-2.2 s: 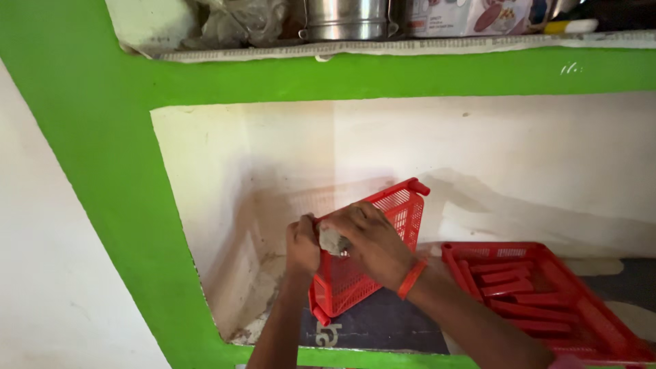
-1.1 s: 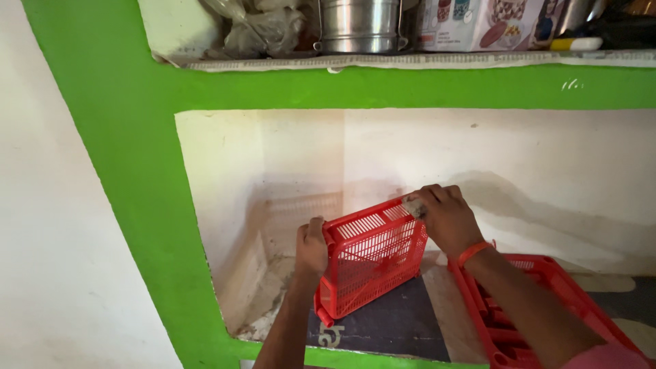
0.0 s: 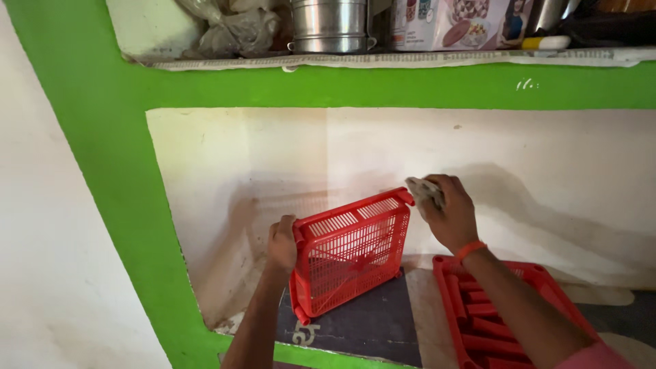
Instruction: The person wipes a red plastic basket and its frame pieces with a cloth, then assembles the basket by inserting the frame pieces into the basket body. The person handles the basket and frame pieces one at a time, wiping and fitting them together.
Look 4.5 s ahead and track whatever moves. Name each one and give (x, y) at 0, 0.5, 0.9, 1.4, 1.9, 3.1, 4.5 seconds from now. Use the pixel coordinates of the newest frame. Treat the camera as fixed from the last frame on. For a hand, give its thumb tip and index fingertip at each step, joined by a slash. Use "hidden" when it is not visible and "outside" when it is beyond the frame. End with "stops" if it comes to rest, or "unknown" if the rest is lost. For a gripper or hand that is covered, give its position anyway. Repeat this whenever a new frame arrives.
red perforated plastic basket: (351, 254) (348, 251) (366, 249) (350, 255) (330, 218) (337, 201) (298, 247)
grey cloth: (424, 192) (422, 197) (336, 235) (351, 209) (343, 257) (396, 249) (421, 270)
left hand: (290, 218)/(301, 231) (290, 213)/(300, 232) (282, 212)/(293, 216) (266, 223)/(278, 223) (242, 232)/(256, 222) (284, 241)/(282, 237) (272, 236)/(267, 195)
right hand: (425, 197)/(427, 182) (424, 198)/(427, 180) (345, 241)/(328, 218) (368, 220)/(348, 201) (355, 277)/(339, 250) (394, 246)/(396, 224) (418, 270)/(420, 258)

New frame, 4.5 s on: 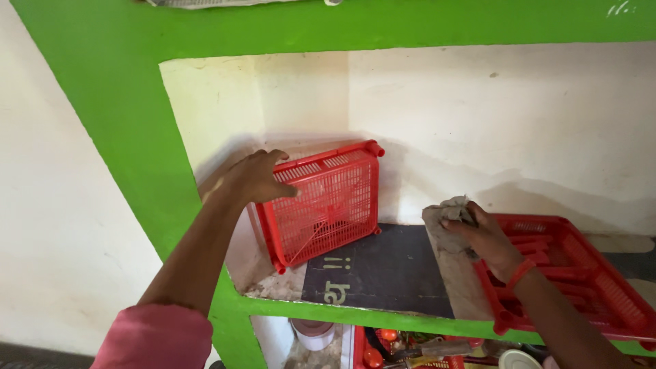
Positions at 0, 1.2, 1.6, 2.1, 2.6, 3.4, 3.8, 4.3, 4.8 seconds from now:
red perforated plastic basket: (322, 207) (327, 217) (326, 217) (285, 218) (287, 226) (302, 264) (315, 260) (305, 242) (296, 215)
grey cloth: (448, 222) (449, 227) (451, 227) (456, 222) (426, 214) (357, 256) (367, 254) (362, 255) (342, 243)
left hand: (296, 197)/(284, 156) (308, 224)/(304, 173) (312, 223)/(303, 184) (284, 182)/(261, 176) (258, 206)/(254, 190) (263, 272)/(248, 248) (277, 269)/(245, 258) (271, 247)/(249, 228) (271, 232)/(251, 209)
right hand: (446, 222)/(445, 211) (447, 224)/(448, 213) (450, 225)/(449, 214) (454, 221)/(455, 209) (420, 216)/(424, 204) (353, 250)/(358, 237) (359, 247)/(362, 239) (363, 248)/(359, 246) (342, 236)/(336, 232)

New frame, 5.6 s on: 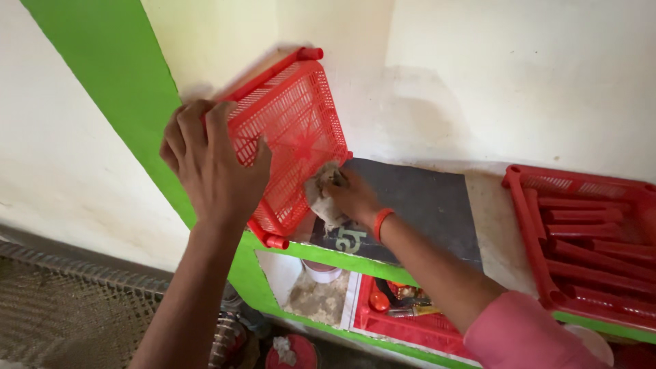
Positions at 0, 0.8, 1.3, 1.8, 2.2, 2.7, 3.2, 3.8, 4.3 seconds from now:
red perforated plastic basket: (287, 147) (266, 149) stops
grey cloth: (325, 195) (387, 176) (533, 176) outside outside outside outside (518, 172) (450, 189)
long red plastic rod: (607, 265) (607, 265) (607, 265) (607, 265) (607, 265) (613, 257) (610, 182) (487, 170) (428, 176)
left hand: (259, 142)/(227, 106) (354, 145)/(340, 114) (491, 185)/(489, 159) (529, 218)/(542, 183) (564, 221)/(579, 210) (582, 251)/(593, 244) (580, 210)/(578, 185) (482, 186)/(480, 166) (432, 191)/(423, 174)
right hand: (325, 187)/(328, 175) (388, 170)/(386, 151) (543, 168)/(532, 154) outside outside outside outside (506, 164)/(499, 145) (424, 223)/(431, 165)

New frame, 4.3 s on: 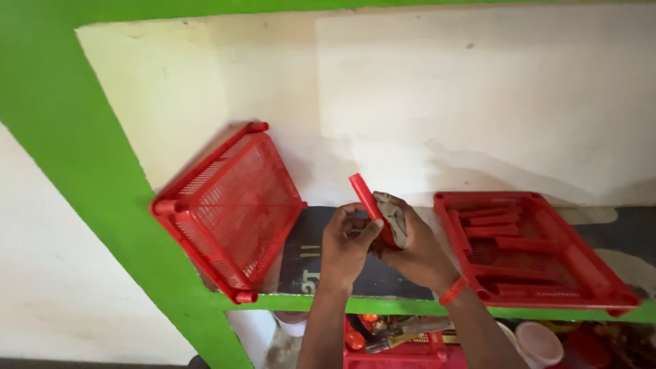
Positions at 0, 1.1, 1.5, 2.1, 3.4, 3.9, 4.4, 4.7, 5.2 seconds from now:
grey cloth: (392, 217) (391, 219) (389, 219) (387, 219) (533, 223) (522, 244) stops
long red plastic rod: (372, 209) (370, 208) (370, 208) (369, 208) (483, 209) (485, 219) (489, 231) stops
left hand: (378, 221)/(369, 208) (377, 216)/(370, 210) (378, 216)/(370, 211) (376, 217)/(368, 211) (487, 231)/(478, 211) (490, 232)/(472, 210) (505, 278)/(482, 249) stops
right hand: (376, 250)/(374, 199) (381, 249)/(384, 205) (383, 247)/(385, 204) (379, 247)/(383, 205) (536, 237)/(538, 207) (529, 259)/(519, 227) stops

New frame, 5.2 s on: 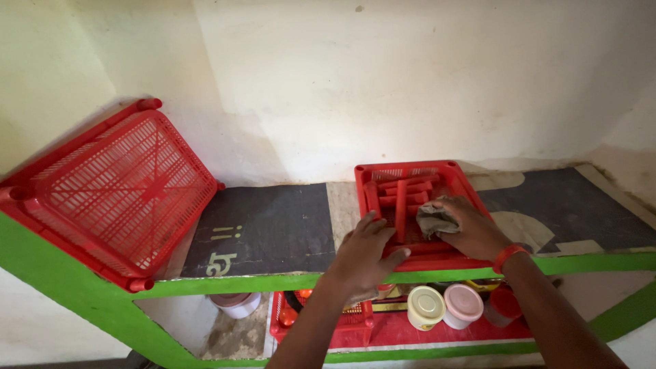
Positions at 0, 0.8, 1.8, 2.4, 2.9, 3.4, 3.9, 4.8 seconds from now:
grey cloth: (436, 220) (435, 221) (288, 177) (264, 186) (256, 184) (270, 188) (275, 187) (261, 175)
short red plastic tube: (373, 199) hidden (268, 177) (230, 175) (247, 185) (260, 194) (260, 169) (269, 179)
left hand: (404, 251)/(390, 228) (386, 208)/(377, 193) (252, 166)/(269, 181) (226, 178)/(228, 172) (236, 165)/(237, 176) (245, 164)/(244, 188) (234, 181)/(230, 174) (253, 199)/(259, 199)
right hand: (437, 236)/(431, 201) (439, 237)/(430, 203) (296, 208)/(277, 154) (260, 206)/(252, 180) (262, 199)/(256, 176) (266, 215)/(263, 200) (262, 150)/(255, 173) (284, 140)/(271, 166)

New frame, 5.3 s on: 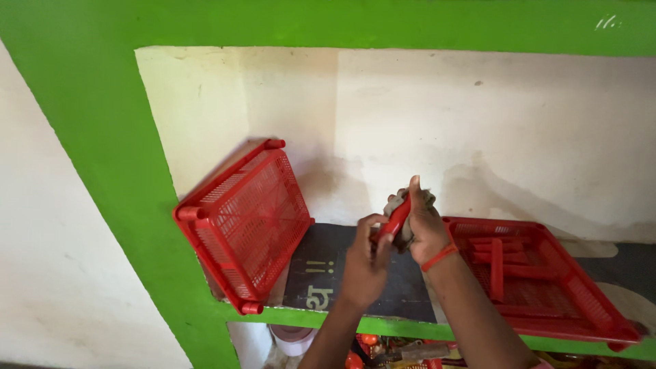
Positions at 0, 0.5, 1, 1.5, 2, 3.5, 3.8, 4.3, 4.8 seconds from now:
grey cloth: (404, 212) (401, 214) (413, 215) (405, 215) (404, 218) (402, 257) (402, 267) (390, 238) (398, 223)
short red plastic tube: (395, 220) (398, 224) (392, 220) (398, 208) (398, 218) (384, 244) (385, 246) (358, 232) (362, 227)
left hand: (391, 233)/(387, 219) (392, 248)/(387, 231) (372, 229)/(393, 231) (392, 231)/(381, 220) (377, 227)/(386, 237) (381, 231)/(387, 216) (372, 226)/(383, 215) (355, 213)/(352, 202) (374, 228)/(370, 210)
right hand: (418, 175)/(402, 197) (428, 172)/(406, 198) (446, 174)/(400, 192) (449, 186)/(390, 203) (437, 186)/(394, 208) (374, 277)/(377, 261) (382, 275)/(378, 264) (364, 258)/(368, 230) (386, 229)/(388, 210)

